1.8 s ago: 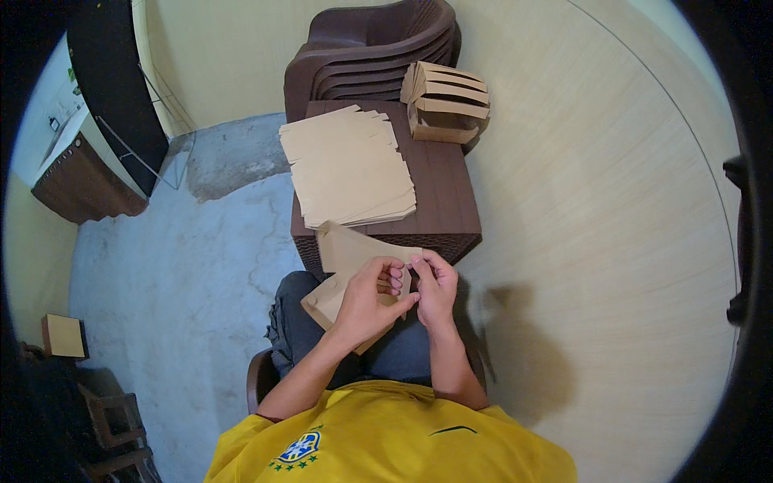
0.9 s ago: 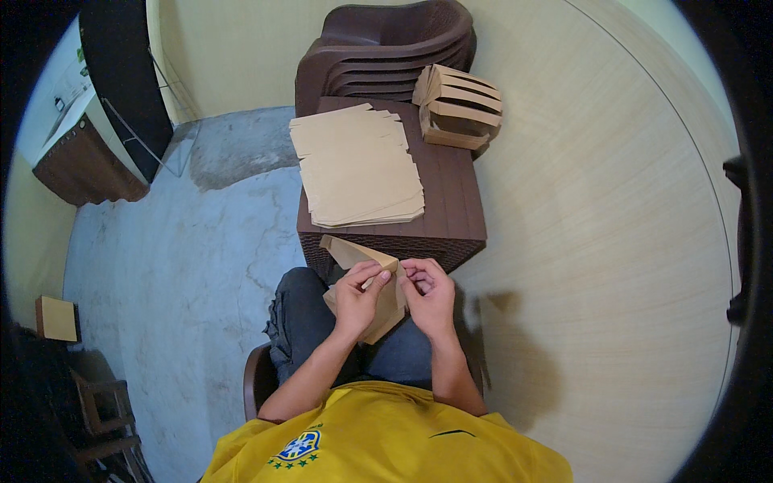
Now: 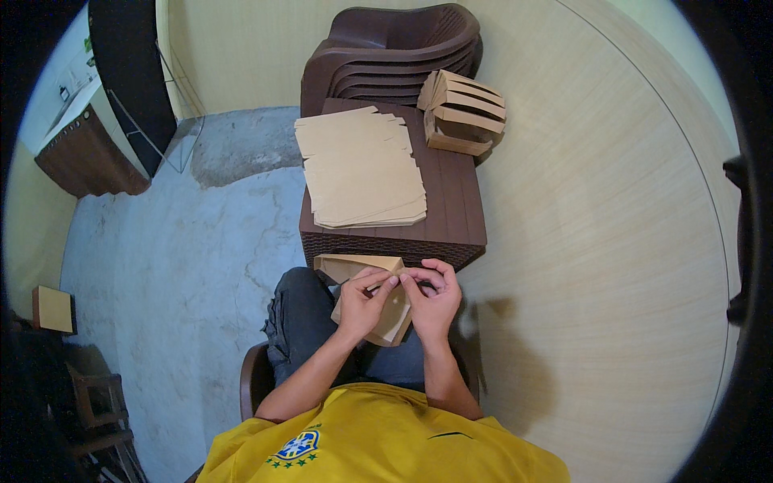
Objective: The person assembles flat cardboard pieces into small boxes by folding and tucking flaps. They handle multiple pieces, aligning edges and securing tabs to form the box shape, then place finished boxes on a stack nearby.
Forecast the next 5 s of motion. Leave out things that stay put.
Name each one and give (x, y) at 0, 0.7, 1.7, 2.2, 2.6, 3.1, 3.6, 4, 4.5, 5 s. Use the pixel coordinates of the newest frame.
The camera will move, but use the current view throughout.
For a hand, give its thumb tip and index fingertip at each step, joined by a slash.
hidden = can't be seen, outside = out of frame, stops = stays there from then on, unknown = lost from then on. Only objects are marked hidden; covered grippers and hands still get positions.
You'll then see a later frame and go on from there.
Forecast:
partly folded cardboard box: (368, 295) (369, 293) (355, 281) (350, 269) (339, 257) (380, 233) (347, 243) (351, 246) (344, 251) (340, 246)
left hand: (394, 280)/(393, 276) (384, 274)/(385, 270) (374, 255)/(371, 246) (370, 253)/(365, 242) (386, 279)/(388, 272) (395, 313)/(401, 301) (397, 259)/(384, 229) (398, 276)/(395, 243) (389, 270)/(380, 251) (389, 273)/(383, 254)
right hand: (402, 276)/(421, 262) (398, 274)/(405, 267) (381, 262)/(382, 249) (385, 240)/(377, 231) (389, 245)/(386, 224) (439, 221)/(448, 198) (390, 262)/(396, 233) (406, 245)/(404, 247) (396, 256)/(399, 257) (396, 259)/(401, 267)

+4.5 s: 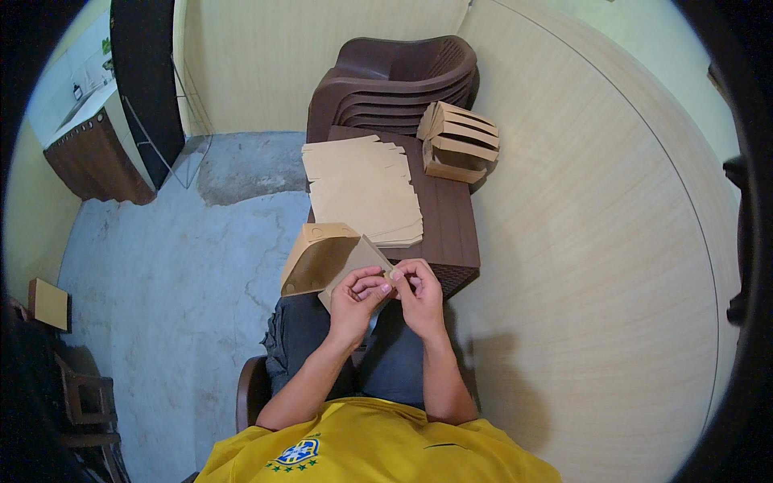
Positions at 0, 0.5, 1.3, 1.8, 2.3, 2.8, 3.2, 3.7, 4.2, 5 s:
partly folded cardboard box: (345, 268) (342, 263) (350, 271) (353, 280) (372, 291) (369, 297) (363, 301) (370, 293) (360, 292) (361, 296)
left hand: (387, 287)/(379, 269) (387, 290)/(382, 273) (384, 287)/(377, 270) (387, 288)/(381, 280) (387, 299)/(384, 287) (384, 296)/(383, 285) (383, 294)/(380, 283) (384, 292)/(378, 284) (383, 291)/(375, 288) (384, 291)/(382, 283)
right hand: (394, 274)/(396, 275) (393, 276)/(399, 284) (396, 274)/(397, 270) (391, 277)/(394, 275) (401, 286)/(398, 274) (394, 291)/(393, 276) (394, 292)/(394, 276) (399, 285)/(396, 276) (396, 285)/(394, 276) (398, 278)/(400, 273)

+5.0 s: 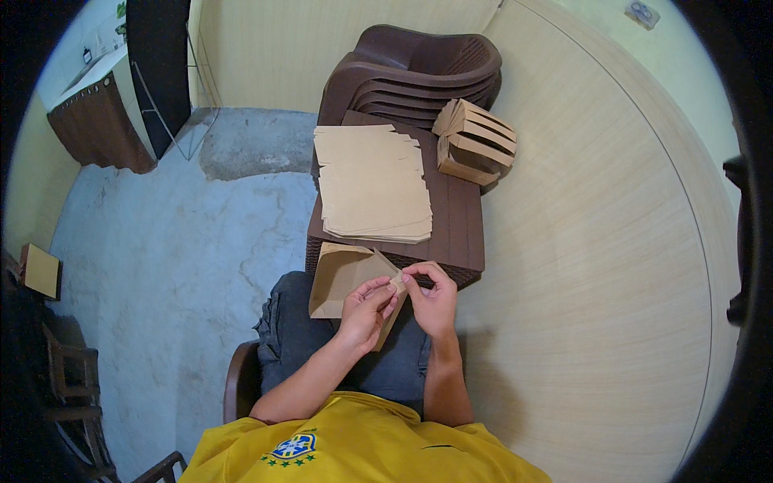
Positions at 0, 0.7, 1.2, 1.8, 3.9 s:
partly folded cardboard box: (365, 290) (363, 300) (370, 303) (373, 284) (343, 277)

